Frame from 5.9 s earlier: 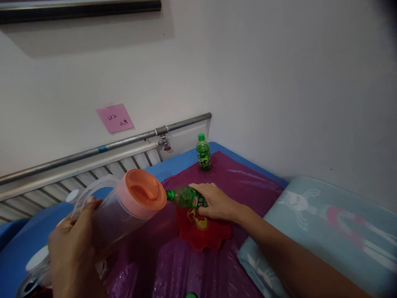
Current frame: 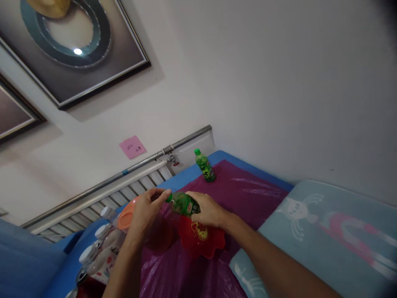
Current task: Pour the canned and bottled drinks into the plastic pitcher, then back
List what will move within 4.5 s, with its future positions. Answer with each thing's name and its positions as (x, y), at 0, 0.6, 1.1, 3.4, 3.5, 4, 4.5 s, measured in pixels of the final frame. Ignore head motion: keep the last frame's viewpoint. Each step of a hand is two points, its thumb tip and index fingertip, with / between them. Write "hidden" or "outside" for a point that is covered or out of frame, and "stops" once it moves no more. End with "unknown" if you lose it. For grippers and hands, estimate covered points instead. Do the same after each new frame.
green plastic bottle: (184, 204) (215, 171) (218, 176) (208, 169) stops
green bottle cap: (169, 198) (209, 157) (215, 159) (205, 154) stops
clear bottle with floral label: (101, 264) (101, 264) (101, 264) (105, 276) (118, 277) (177, 238) (188, 207)
white bottle cap: (86, 254) (86, 254) (86, 254) (72, 271) (81, 270) (147, 231) (182, 275)
left hand: (170, 189)/(167, 192) (179, 221)/(179, 219) (177, 229)/(180, 228) (78, 266)/(69, 265) (87, 266)/(82, 262) (149, 233)/(144, 223) (187, 281)/(182, 267)
right hand: (193, 214)/(184, 200) (215, 182)/(218, 167) (225, 186)/(226, 176) (208, 190)/(204, 189) (194, 196)/(193, 190) (183, 259)/(167, 224) (189, 221)/(181, 193)

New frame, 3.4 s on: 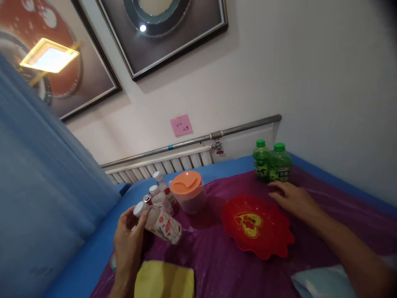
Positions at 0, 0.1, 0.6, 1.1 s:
clear bottle with floral label: (161, 224) (176, 232) (235, 225) (244, 199)
white bottle cap: (140, 209) (150, 212) (208, 205) (227, 259)
left hand: (146, 208)/(137, 204) (157, 212)/(148, 206) (216, 208)/(202, 196) (235, 267)/(227, 252)
right hand: (271, 189)/(264, 187) (256, 191)/(252, 184) (248, 249)/(224, 207) (252, 213)/(241, 182)

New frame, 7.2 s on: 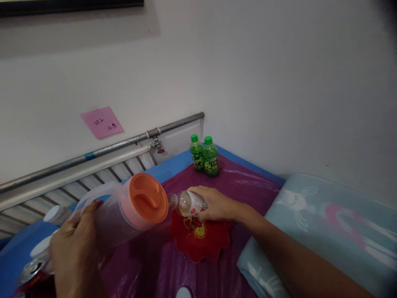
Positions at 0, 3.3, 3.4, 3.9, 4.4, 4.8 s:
clear bottle with floral label: (190, 203) (203, 197) (207, 198) (219, 200) (228, 202) (218, 209)
white bottle cap: (184, 293) (184, 293) (184, 293) (184, 293) outside (169, 198)
right hand: (199, 218)/(185, 193) (202, 211)/(188, 186) (202, 211)/(189, 184) (202, 209)/(189, 181) (204, 210)/(190, 182) (200, 219)/(185, 188)

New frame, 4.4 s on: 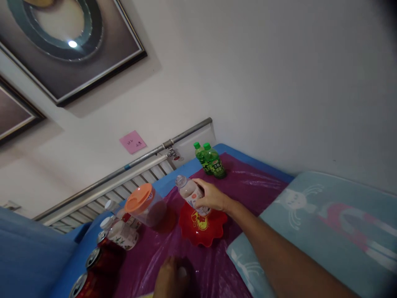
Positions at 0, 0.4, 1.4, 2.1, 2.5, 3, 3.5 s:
clear bottle with floral label: (193, 195) (188, 200) (195, 183) (224, 168) stops
white bottle cap: (182, 272) (163, 193) (183, 170) (219, 154) stops
clear bottle with white label: (121, 233) (121, 233) (121, 233) (121, 233) (121, 233) (123, 235) (156, 237)
white bottle cap: (106, 223) (106, 223) (106, 223) (106, 223) (106, 223) (109, 221) (121, 234)
left hand: (183, 270)/(184, 266) (167, 195)/(162, 191) (170, 193)/(164, 190) unknown
right hand: (196, 205)/(188, 183) (194, 211)/(184, 188) (197, 194)/(194, 172) (222, 173)/(229, 159) (216, 165)/(231, 151) (207, 169)/(211, 157) (176, 243)/(165, 207)

